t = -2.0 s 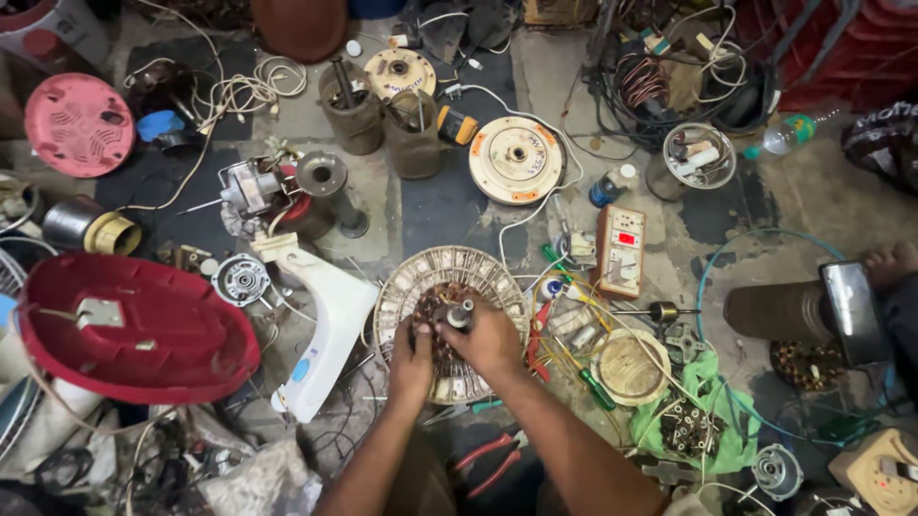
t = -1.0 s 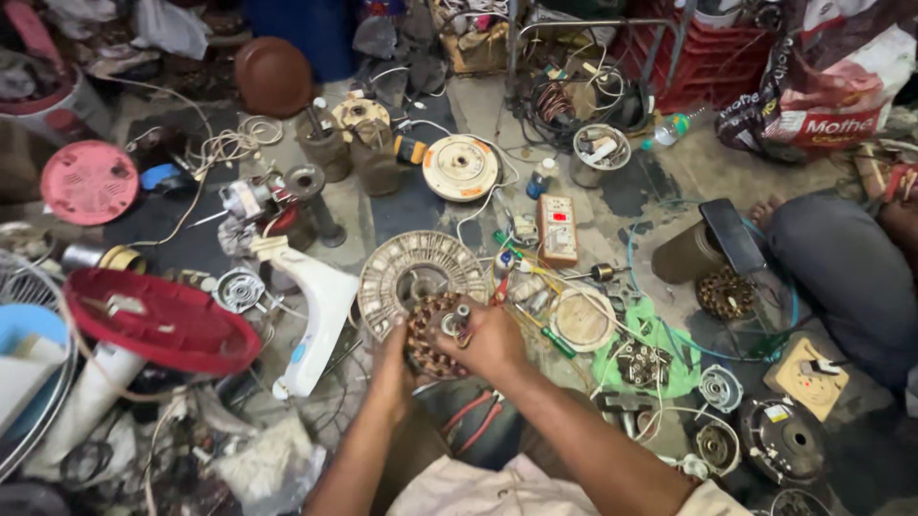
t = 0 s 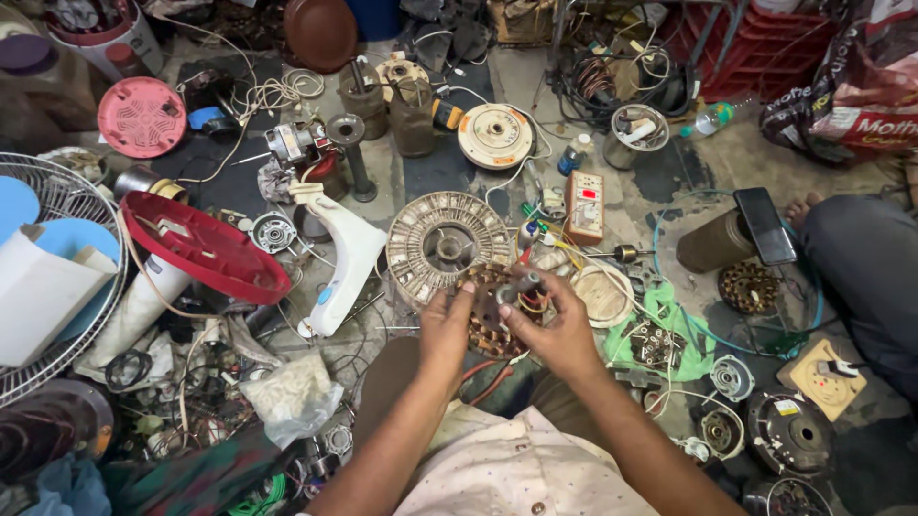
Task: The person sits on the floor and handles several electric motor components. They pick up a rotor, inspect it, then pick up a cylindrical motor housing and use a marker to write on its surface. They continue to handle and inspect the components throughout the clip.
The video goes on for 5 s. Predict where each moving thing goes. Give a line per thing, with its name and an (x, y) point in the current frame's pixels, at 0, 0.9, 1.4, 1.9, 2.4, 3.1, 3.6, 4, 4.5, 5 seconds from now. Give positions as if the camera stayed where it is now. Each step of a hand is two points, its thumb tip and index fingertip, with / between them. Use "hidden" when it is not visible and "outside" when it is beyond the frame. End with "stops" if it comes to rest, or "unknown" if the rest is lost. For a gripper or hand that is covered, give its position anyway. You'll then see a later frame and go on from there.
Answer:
copper-wound motor rotor with shaft: (496, 310) (490, 323) (498, 331) (484, 330) (490, 336) (482, 326) (496, 340) (518, 332) (510, 339) (470, 380)
left hand: (469, 287)/(476, 289) (468, 341)/(456, 309) (478, 303)/(512, 291) (463, 305)/(491, 295) (471, 306)/(496, 296) (467, 293)/(500, 288) (470, 322)/(493, 309) (505, 344)/(486, 325) (475, 338)/(478, 332) (412, 346)/(471, 342)
right hand: (504, 312)/(517, 272) (508, 306)/(512, 299) (533, 317)/(534, 303) (547, 341)/(568, 297) (520, 360)/(512, 326) (608, 311)/(551, 286) (516, 334)/(516, 316) (560, 320)/(527, 314) (547, 325)/(517, 319) (475, 383)/(494, 334)

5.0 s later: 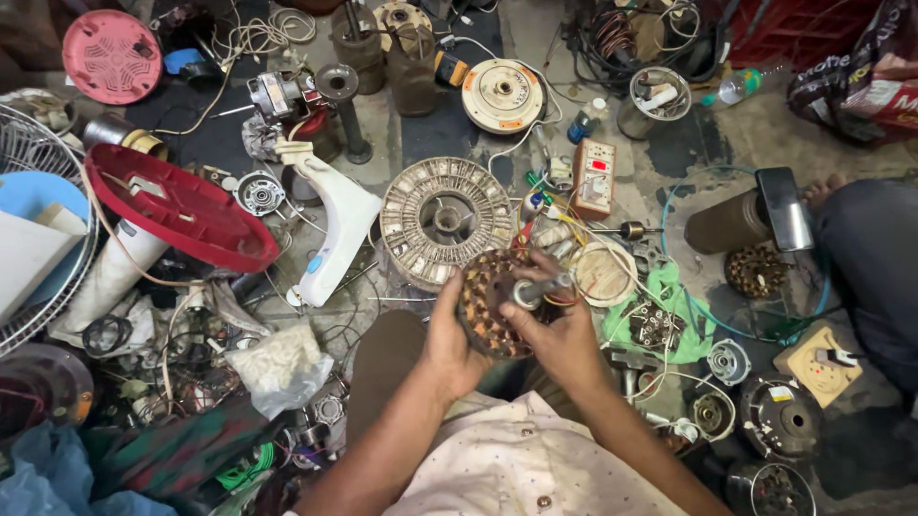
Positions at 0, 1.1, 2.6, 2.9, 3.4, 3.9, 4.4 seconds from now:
copper-wound motor rotor with shaft: (501, 302) (547, 221) (580, 296) (570, 308) (551, 284) (474, 191) (459, 192)
dark round motor housing with silver ring: (782, 420) (782, 420) (782, 420) (782, 420) (782, 420) (762, 398) (760, 411)
left hand: (444, 266)/(502, 266) (493, 203)/(553, 183) (571, 251)/(576, 223) (572, 247)/(554, 200) (521, 234)/(524, 238) (459, 173)/(456, 167) (443, 177)/(437, 171)
right hand: (506, 305)/(527, 259) (592, 257)/(584, 188) (616, 298)/(579, 278) (611, 303)/(584, 284) (603, 287)/(567, 266) (787, 370)/(814, 374) (799, 366)/(814, 379)

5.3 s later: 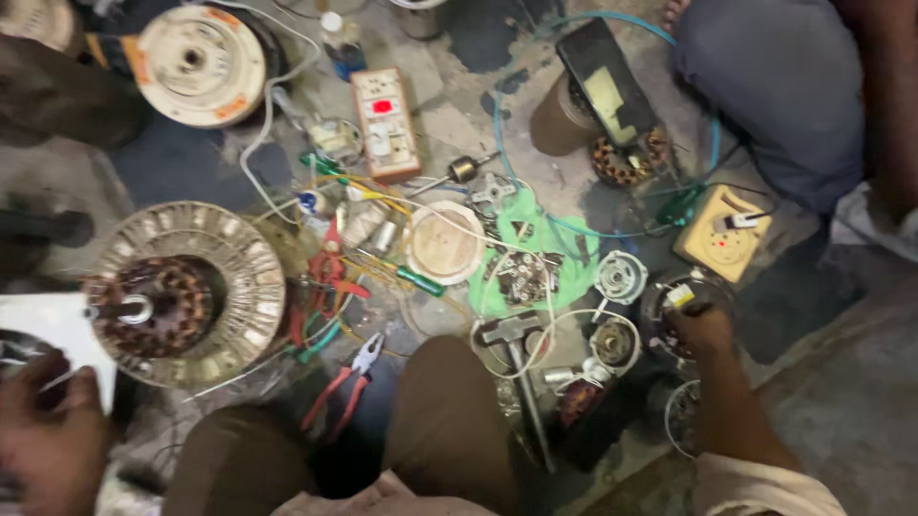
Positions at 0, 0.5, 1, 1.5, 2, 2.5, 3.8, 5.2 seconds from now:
dark round motor housing with silver ring: (686, 315) (696, 307) (368, 332) (342, 354) (342, 348) (347, 363) (322, 363) (305, 370)
left hand: (86, 372)/(59, 362) (260, 388)/(257, 365) (354, 337)/(336, 298) (330, 364)/(330, 333) (357, 370)/(355, 339) (361, 334)/(351, 337) (307, 355)/(329, 365) (300, 337)/(339, 338)
right hand: (658, 298)/(669, 303) (695, 294)/(728, 305) (383, 371)/(397, 330) (356, 396)/(342, 348) (358, 388)/(351, 363) (576, 407)/(585, 397) (424, 295)/(426, 275) (387, 398)/(384, 373)

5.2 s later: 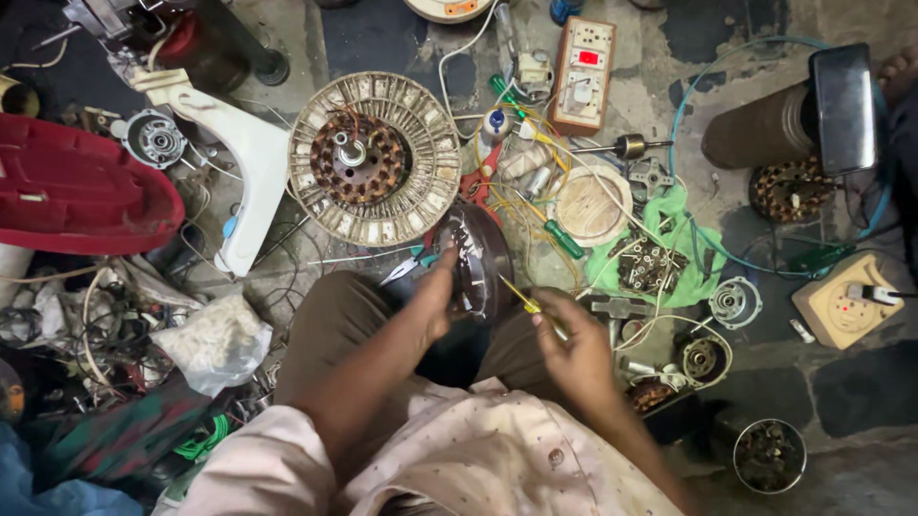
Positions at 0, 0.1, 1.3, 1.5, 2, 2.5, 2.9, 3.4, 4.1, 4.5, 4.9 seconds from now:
dark round motor housing with silver ring: (473, 264) (476, 263) (432, 305) (392, 322) (352, 314) (439, 308) (471, 339) (453, 339) (450, 313) (456, 323) (489, 307)
yellow screwdriver: (531, 307) (532, 309) (557, 371) outside hidden hidden hidden hidden hidden hidden hidden
left hand: (454, 237)/(475, 252) (458, 238)/(478, 254) (402, 272)/(440, 273) (368, 290)/(411, 282) (330, 276)/(377, 264) (405, 275)/(455, 273) (428, 334)/(449, 331) (419, 360)/(426, 341) (381, 302)/(411, 308) (387, 299)/(415, 305) (414, 271)/(456, 270)
right hand: (537, 316)/(540, 293) (538, 322)/(536, 299) (569, 382)/(578, 377) outside outside (481, 334)/(505, 291) (511, 352)/(526, 323) (499, 367)/(521, 326) (414, 300)/(423, 271) (510, 324)/(551, 285) (533, 322)/(569, 276)

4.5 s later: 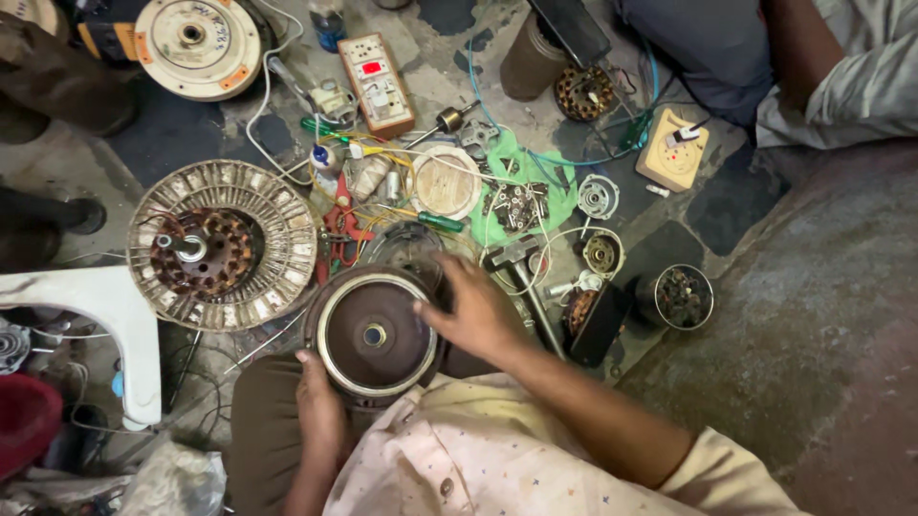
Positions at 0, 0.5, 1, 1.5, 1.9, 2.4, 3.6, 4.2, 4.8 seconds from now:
dark round motor housing with silver ring: (373, 335) (382, 310) (407, 360) (265, 414) (260, 407) (258, 408) (244, 411) (337, 399) (262, 445)
grey round motor end cover: (406, 248) (406, 248) (406, 248) (391, 271) (397, 256) (414, 208) (379, 222) stops
left hand: (301, 352)/(337, 344) (305, 312)/(349, 292) (386, 367)/(406, 362) (244, 458)/(237, 448) (240, 450)/(255, 442) (238, 450)/(251, 442) (229, 456)/(238, 439) (326, 438)/(303, 417) (316, 422)/(302, 397)
right hand: (412, 309)/(429, 258) (429, 295)/(438, 242) (447, 326)/(450, 305) (410, 248)/(433, 220) (431, 228)/(438, 224) (447, 216)/(453, 211) (517, 249)/(514, 244) (531, 249)/(533, 253) (480, 273)/(487, 268)

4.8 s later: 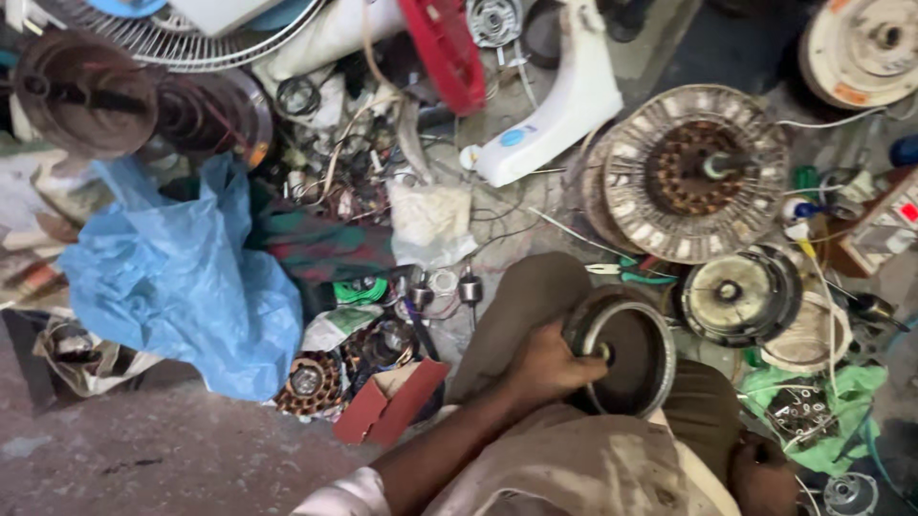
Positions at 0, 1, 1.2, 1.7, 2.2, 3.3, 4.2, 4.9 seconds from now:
dark round motor housing with silver ring: (620, 353) (624, 328) (643, 332) (628, 340) (560, 361) (574, 369) (562, 353) (561, 352)
black and blue marker-like tool: (423, 338) (407, 301) (412, 304) (427, 311) (645, 280) (677, 307) (576, 368) (581, 361)
left hand: (603, 361)/(597, 326) (420, 301)/(390, 307) (417, 297)/(394, 287) (394, 281)/(388, 298) (580, 262)/(579, 260) (615, 323)/(614, 298) (554, 230)/(569, 253) (555, 234)/(564, 258)
right hand: (741, 422)/(741, 423) (657, 335)/(668, 323) (667, 344)/(693, 336) (657, 338)/(672, 317) (598, 339)/(615, 310) (662, 300)/(653, 288) (566, 370)/(570, 344) (568, 362)/(572, 334)

